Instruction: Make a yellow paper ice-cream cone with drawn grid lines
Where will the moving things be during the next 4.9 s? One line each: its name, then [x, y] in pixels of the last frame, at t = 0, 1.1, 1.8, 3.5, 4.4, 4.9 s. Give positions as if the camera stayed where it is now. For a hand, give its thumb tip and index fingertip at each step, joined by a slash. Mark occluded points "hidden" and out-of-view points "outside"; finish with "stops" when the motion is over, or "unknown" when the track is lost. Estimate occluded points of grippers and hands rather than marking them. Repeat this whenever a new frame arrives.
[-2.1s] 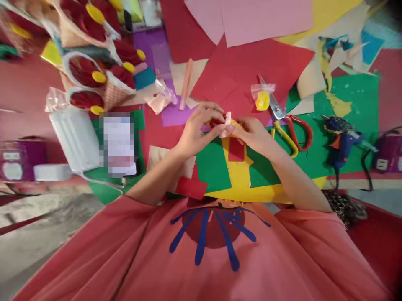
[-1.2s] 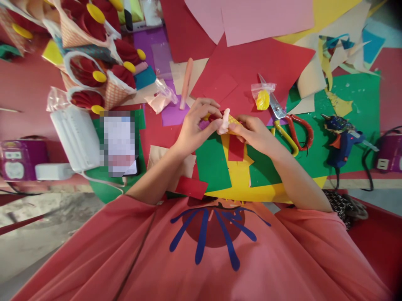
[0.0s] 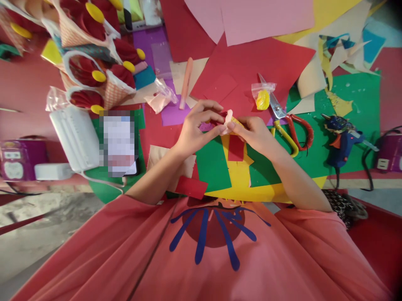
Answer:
left hand: [226, 127]/[223, 123] [221, 119]/[219, 123] [223, 126]/[217, 118] [220, 120]/[216, 119] [227, 128]/[225, 128] [225, 127]/[224, 128]

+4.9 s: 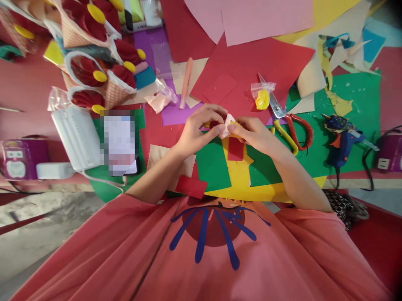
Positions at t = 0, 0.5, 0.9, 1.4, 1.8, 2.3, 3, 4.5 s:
yellow paper ice-cream cone with red swirl: [228, 126] [226, 124] [227, 123] [230, 124] [229, 124] [228, 124] [222, 107] [226, 118]
left hand: [225, 126]/[223, 127] [222, 124]/[219, 122] [223, 124]/[223, 122] [226, 129]/[226, 127] [225, 128]/[226, 127] [224, 125]/[223, 124] [212, 114]/[204, 89] [228, 131]/[226, 111]
right hand: [225, 123]/[234, 134] [225, 127]/[231, 132] [225, 130]/[229, 129] [221, 128]/[232, 134] [222, 128]/[234, 134] [225, 125]/[232, 134] [227, 120]/[227, 117] [233, 119]/[235, 120]

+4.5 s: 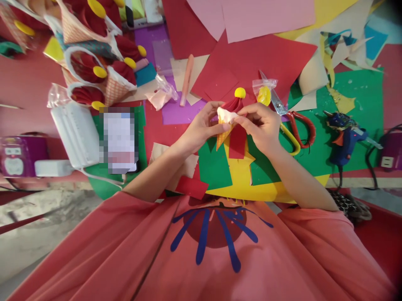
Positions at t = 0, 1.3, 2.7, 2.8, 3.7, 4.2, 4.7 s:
yellow paper ice-cream cone with red swirl: [227, 115] [225, 118] [221, 110] [222, 109] [232, 121] [232, 109] [232, 111]
left hand: [229, 128]/[227, 108] [234, 137]/[232, 116] [229, 128]/[228, 109] [231, 127]/[230, 112] [236, 140]/[230, 118] [230, 120]/[233, 116] [235, 127]/[237, 116]
right hand: [234, 115]/[236, 117] [233, 123]/[234, 128] [234, 129]/[221, 112] [239, 125]/[227, 108] [251, 110]/[237, 102] [244, 112]/[237, 90] [245, 110]/[245, 98]

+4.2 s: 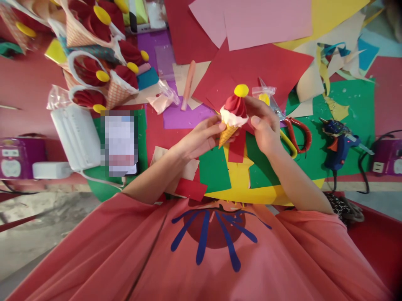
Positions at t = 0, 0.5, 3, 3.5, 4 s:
yellow paper ice-cream cone with red swirl: [232, 115] [232, 118] [44, 6] [44, 4] [44, 1]
left hand: [230, 125]/[233, 121] [235, 132]/[237, 121] [69, 65]/[65, 43] unknown
right hand: [244, 118]/[237, 96] [245, 116]/[245, 104] [247, 113]/[246, 95] [241, 114]/[238, 101] [230, 123]/[227, 111]

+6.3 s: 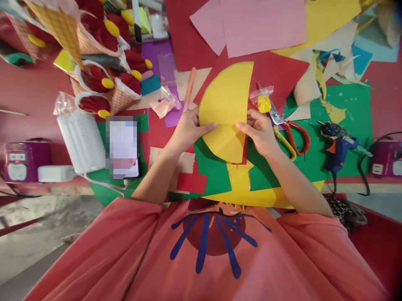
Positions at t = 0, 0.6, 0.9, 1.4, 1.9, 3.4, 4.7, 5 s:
yellow paper semicircle: [226, 113] [227, 137] [226, 137] [226, 139] [227, 148] [218, 125] stops
scissors with yellow and red handles: [281, 125] [281, 125] [281, 125] [281, 125] [281, 125] [276, 129] [293, 143] [286, 142]
left hand: [221, 125]/[216, 113] [214, 121]/[221, 121] [203, 109]/[216, 106] [220, 122]/[218, 126] [228, 127]/[221, 135] [217, 121]/[215, 113] [199, 117]/[208, 102] [205, 125]/[211, 103]
right hand: [235, 123]/[236, 119] [240, 116]/[234, 112] [234, 123]/[234, 119] [235, 121]/[234, 126] [226, 131]/[230, 134] [271, 125]/[266, 116] [291, 161]/[284, 144] [283, 163]/[282, 142]

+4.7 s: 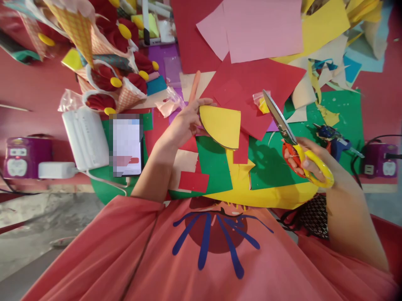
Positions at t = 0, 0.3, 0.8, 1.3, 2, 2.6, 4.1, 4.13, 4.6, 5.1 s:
yellow paper semicircle: [223, 125] [224, 125] [220, 114] [222, 116] [223, 117] [224, 118] [234, 124] [234, 124] [234, 123] [233, 127]
scissors with yellow and red handles: [292, 142] [286, 142] [287, 145] [273, 161] [267, 159] [267, 159] [264, 161] [264, 161] [263, 160] [272, 160]
left hand: [203, 117]/[212, 103] [209, 124]/[215, 104] [206, 102]/[200, 110] [208, 103]/[202, 112] [208, 105]/[203, 113] [208, 105]/[203, 113] [221, 113]/[214, 121] [221, 114]/[214, 121] [218, 113]/[215, 118] [220, 129]/[225, 112]
right hand: [290, 160]/[283, 144] [283, 162]/[281, 142] [280, 164]/[282, 146] [266, 171]/[266, 165] [260, 165]/[260, 164] [259, 165]/[260, 164] [260, 171]/[254, 164] [260, 170]/[254, 164] [257, 169]/[254, 163] [267, 168]/[263, 164]

